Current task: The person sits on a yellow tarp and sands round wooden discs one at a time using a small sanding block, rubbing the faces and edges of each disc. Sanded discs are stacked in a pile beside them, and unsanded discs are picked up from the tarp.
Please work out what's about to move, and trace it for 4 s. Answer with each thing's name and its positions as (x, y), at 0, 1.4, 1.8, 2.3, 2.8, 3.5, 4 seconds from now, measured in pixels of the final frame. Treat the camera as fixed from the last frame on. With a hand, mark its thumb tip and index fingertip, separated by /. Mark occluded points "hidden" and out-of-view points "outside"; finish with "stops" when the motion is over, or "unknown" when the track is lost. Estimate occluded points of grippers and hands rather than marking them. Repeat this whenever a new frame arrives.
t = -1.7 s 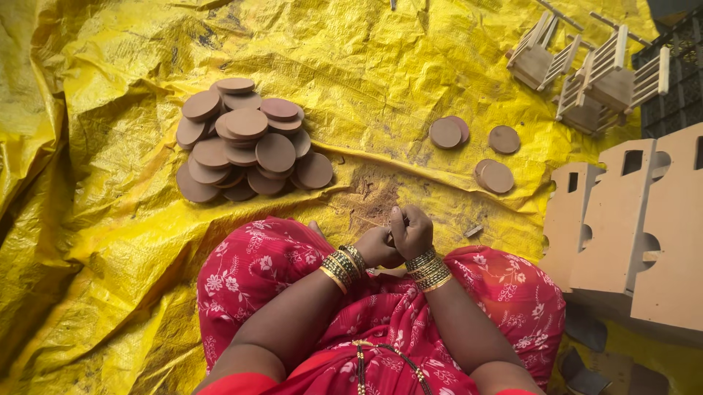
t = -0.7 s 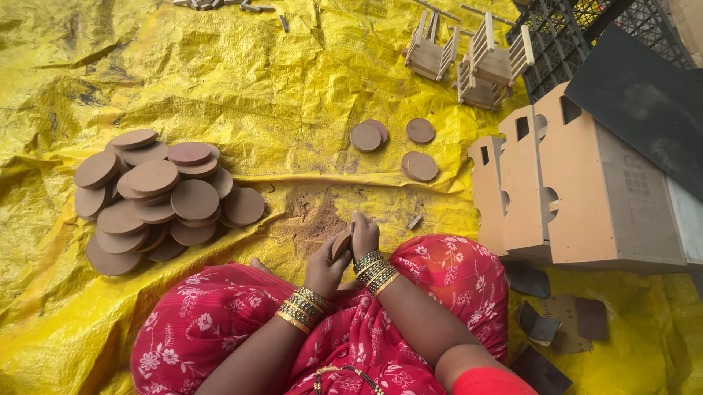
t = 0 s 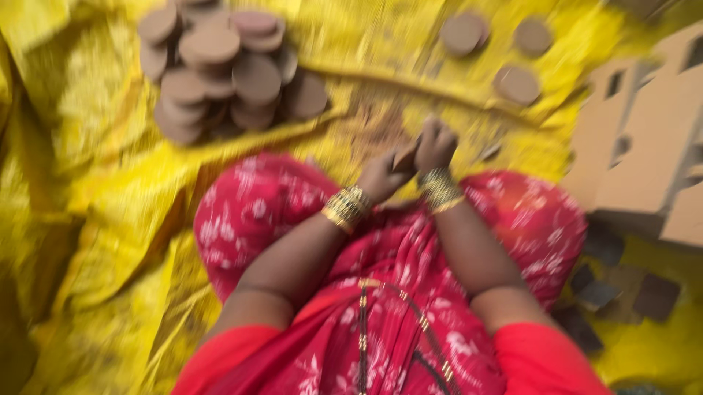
round brown wooden disc: (404, 159) (400, 157) (399, 152) (394, 148) (399, 150) (383, 134) (373, 129)
small sanding block: hidden (421, 159) (427, 147) (416, 140) (404, 132) (388, 129) (394, 142)
left hand: (412, 173)/(409, 153) (407, 171)/(410, 144) (385, 136)/(401, 122) (387, 126)/(412, 120) (382, 123)/(408, 120) (367, 113)/(392, 102) (346, 107)/(370, 96)
right hand: (429, 118)/(423, 138) (429, 123)/(419, 141) (452, 111)/(436, 131) (415, 115)/(420, 123) (417, 108)/(421, 114) (382, 144)/(404, 104) (403, 138)/(402, 121)

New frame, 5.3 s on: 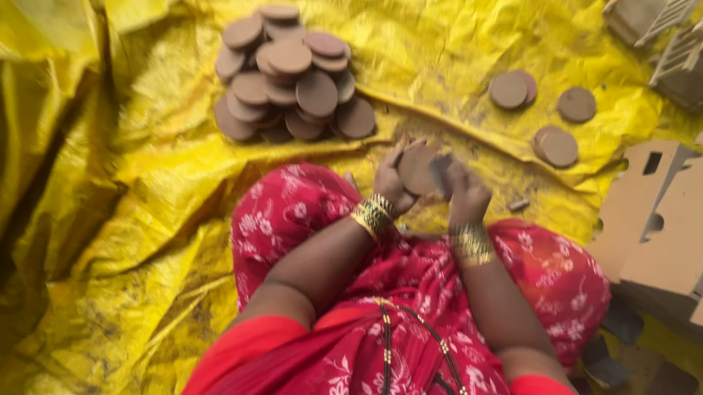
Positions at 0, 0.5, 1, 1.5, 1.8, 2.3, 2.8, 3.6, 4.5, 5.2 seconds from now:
round brown wooden disc: (418, 169) (414, 174) (414, 173) (409, 167) (410, 171) (418, 173) (419, 175) (424, 185) (430, 182) (423, 193)
small sanding block: (442, 176) (427, 190) (415, 203) (425, 186) (429, 195) (455, 174) (421, 183) (443, 170) (444, 168) (441, 174)
left hand: (395, 146)/(421, 140) (392, 151)/(420, 145) (388, 149)/(416, 143) (387, 146)/(416, 140) (385, 150)/(416, 144) (392, 144)/(427, 144) (399, 154)/(438, 162) (414, 167)/(427, 148) (432, 179)/(428, 143) (415, 176)/(421, 152)
right hand: (439, 180)/(436, 178) (435, 186)/(437, 176) (426, 190)/(427, 182) (437, 180)/(438, 171) (441, 185)/(440, 180) (467, 168)/(467, 160) (448, 166)/(444, 166) stops

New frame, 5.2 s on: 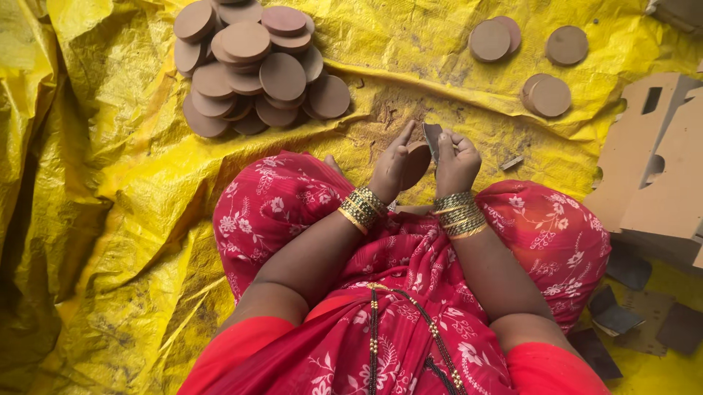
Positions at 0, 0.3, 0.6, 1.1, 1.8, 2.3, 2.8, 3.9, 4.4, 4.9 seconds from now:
round brown wooden disc: (414, 165) (408, 162) (408, 151) (398, 158) (398, 144) (388, 145) (344, 117) (217, 64) stops
small sanding block: (432, 142) (427, 141) (449, 134) (413, 146) (388, 158) (373, 173) (412, 144) (429, 132) (380, 153) (390, 147)
round brown wooden disc: (490, 41) (490, 41) (490, 41) (490, 41) (490, 41) (490, 41) (490, 41) (490, 41) (490, 41) (482, 54)
left hand: (403, 149)/(409, 121) (393, 149)/(404, 119) (390, 131)/(408, 123) (384, 125)/(412, 127) (378, 117)/(408, 111) (369, 117)/(392, 106) (305, 101)/(339, 100) (304, 64)/(246, 36) (455, 65)/(452, 13) (483, 80)/(489, 41)
right hand: (442, 132)/(438, 130) (434, 137)/(433, 137) (456, 132)/(452, 131) (419, 145)/(418, 132) (394, 173)/(392, 153) (387, 183)/(381, 166) (418, 145)/(418, 132) (437, 123)/(430, 120) (381, 144)/(384, 144) (389, 144)/(389, 141)

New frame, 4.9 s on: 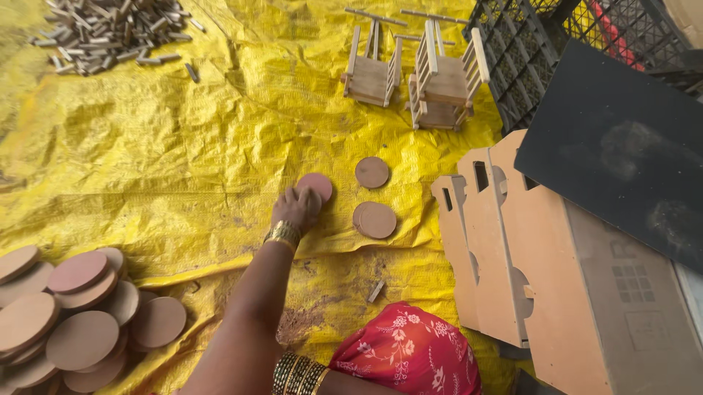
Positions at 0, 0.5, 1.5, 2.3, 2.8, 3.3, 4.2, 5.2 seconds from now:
small sanding block: (250, 324) (259, 311) (297, 301) (318, 295) (341, 335) (300, 334) (291, 304) hidden
round brown wooden disc: (304, 201) (195, 290) (271, 324) (329, 340) (329, 343) (271, 334) hidden (295, 327)
left hand: (318, 218)/(307, 186) (175, 293)/(188, 278) (279, 328)/(285, 309) (293, 326)/(277, 300) (279, 313)/(266, 296) (264, 318)/(289, 313) (306, 346)/(302, 329) (309, 340)/(307, 322)
right hand: (244, 326)/(247, 318) (262, 299)/(260, 291) (292, 279)/(291, 285) (323, 262)/(323, 274) (324, 334)/(340, 306) (281, 300)/(287, 306) (283, 296)/(296, 304) (305, 270)/(308, 288)

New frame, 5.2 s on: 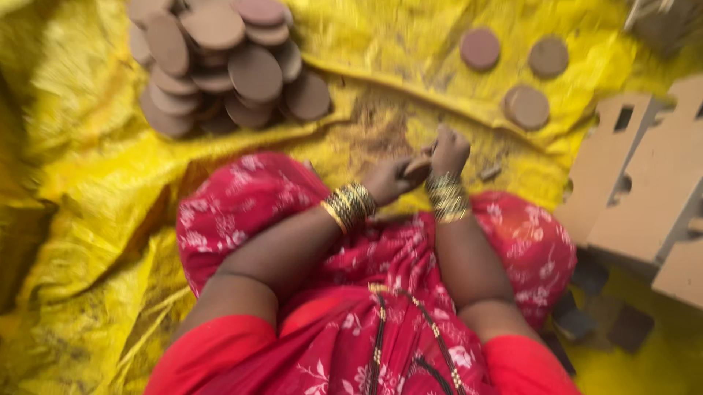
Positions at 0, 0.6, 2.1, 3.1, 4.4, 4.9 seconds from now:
small sanding block: hidden (419, 147) (425, 171) hidden hidden hidden
round brown wooden disc: (417, 166) hidden (411, 165) (415, 162) (421, 146) (415, 154)
left hand: (419, 184)/(421, 169) (414, 186)/(417, 171) (410, 177)/(415, 166) (416, 174)/(420, 158) (419, 139)/(431, 132) (412, 137)/(421, 155)
right hand: (440, 123)/(432, 141) (419, 133)/(421, 144) (433, 132)/(430, 147) (443, 112)/(436, 126) (436, 112)/(430, 121) (442, 112)/(436, 126)

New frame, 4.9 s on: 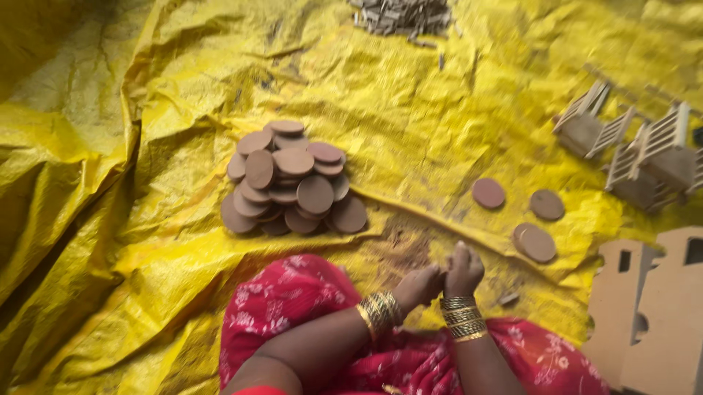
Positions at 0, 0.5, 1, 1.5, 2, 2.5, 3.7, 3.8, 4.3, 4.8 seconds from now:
round brown wooden disc: (438, 280) (446, 276) (442, 281) (441, 282) (439, 282) (435, 284) (423, 292) (431, 296) (437, 296) (442, 293)
left hand: (435, 265)/(443, 282) (434, 267)/(445, 282) (435, 274)/(446, 288) (437, 279)/(443, 286) (432, 277)/(441, 292) (428, 278)/(438, 293) (419, 282)/(436, 288) (423, 290)/(433, 295) (428, 289)/(438, 294) (445, 314)/(445, 283)
right hand: (462, 246)/(457, 257) (463, 241)/(455, 249) (469, 244)/(459, 257) (465, 250)/(458, 259) (463, 251)/(457, 264) (453, 251)/(445, 258) (451, 255)/(445, 268) (454, 257)/(447, 269) (450, 267)/(446, 275) (464, 253)/(462, 268)

